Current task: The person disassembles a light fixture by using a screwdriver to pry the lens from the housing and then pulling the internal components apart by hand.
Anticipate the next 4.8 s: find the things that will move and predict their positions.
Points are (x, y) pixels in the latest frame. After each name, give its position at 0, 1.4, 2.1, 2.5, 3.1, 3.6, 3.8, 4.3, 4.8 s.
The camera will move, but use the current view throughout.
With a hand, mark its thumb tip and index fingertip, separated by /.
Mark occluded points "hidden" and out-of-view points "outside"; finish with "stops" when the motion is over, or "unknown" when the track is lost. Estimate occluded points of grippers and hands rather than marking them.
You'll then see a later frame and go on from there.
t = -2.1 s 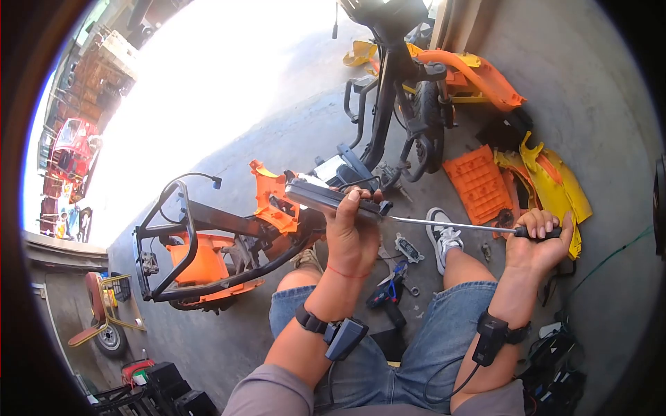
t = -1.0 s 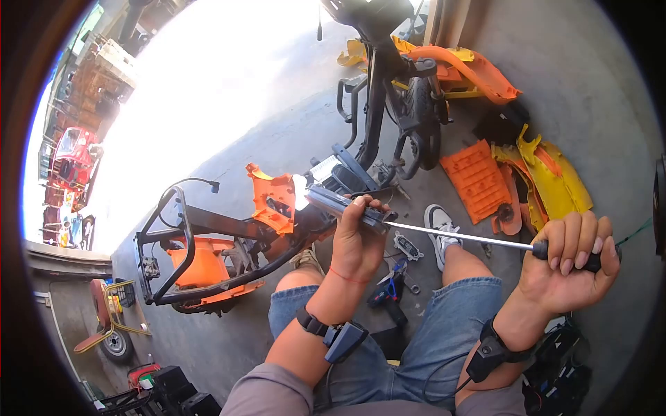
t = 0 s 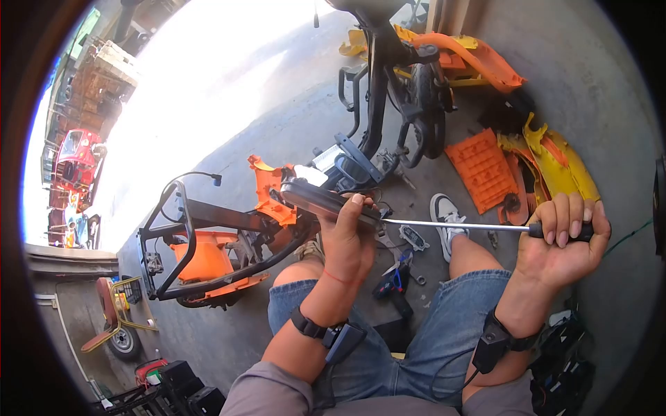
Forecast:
oblong red and amber tail light: (328, 203) (336, 215) (346, 215) (353, 218) (356, 220) (356, 219) (356, 216) (367, 203) (341, 193)
long black-handled screwdriver: (491, 227) (500, 265) (506, 278) (507, 285) (508, 299) (497, 305) (496, 298) (483, 217) (441, 217)
left hand: (357, 199)/(343, 191) (353, 206)/(342, 200) (365, 209)/(357, 201) (370, 212)/(362, 204) (375, 216)/(367, 208) (380, 218)/(370, 211) (382, 217)/(372, 209) (368, 213)/(369, 187) (363, 220)/(321, 178)
right hand: (599, 205)/(589, 220) (598, 298)/(593, 286) (584, 338)/(589, 310) (576, 350)/(585, 322) (565, 371)/(578, 346) (549, 383)/(568, 360) (558, 362)/(570, 342) (551, 174)/(546, 186) (466, 154)/(464, 166)

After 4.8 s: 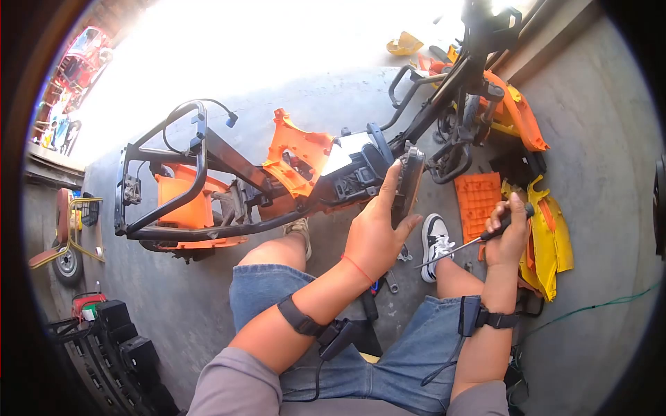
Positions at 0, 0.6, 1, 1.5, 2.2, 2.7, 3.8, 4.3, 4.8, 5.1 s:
oblong red and amber tail light: (408, 187) (412, 205) (411, 215) (393, 198) (360, 180) (349, 177) (338, 173) (340, 177) (342, 179) (342, 186)
long black-handled screwdriver: (476, 240) (433, 238) (430, 252) (460, 221) (470, 284) (432, 301) hidden (370, 312) stops
left hand: (418, 221)/(394, 165) (407, 200)/(397, 184) (406, 194)/(418, 214) (376, 184)/(404, 195) (334, 165)/(369, 172) (325, 167)/(363, 178) (308, 169)/(356, 193) (312, 171)/(355, 198) (316, 171)/(354, 201) (320, 174)/(353, 204)
right hand: (517, 196)/(510, 204) (426, 201)/(417, 209) (419, 209)/(413, 220) (490, 206)/(484, 208) (534, 350)/(522, 330) (482, 363)/(478, 343) unknown

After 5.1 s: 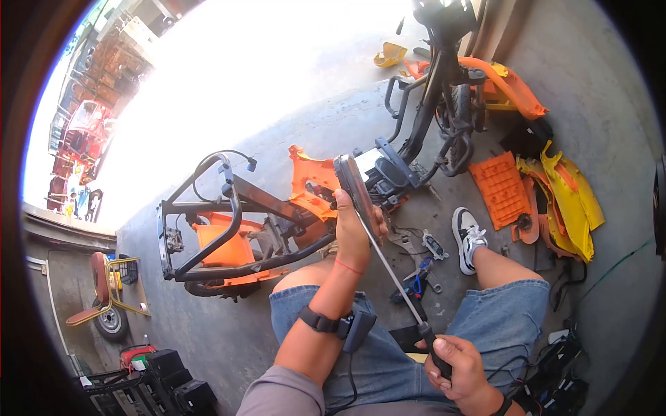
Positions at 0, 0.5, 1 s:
long black-handled screwdriver: (407, 298) (414, 293) (424, 307)
right hand: (442, 337)/(421, 347) (443, 336)/(443, 325) (467, 349)/(449, 353)

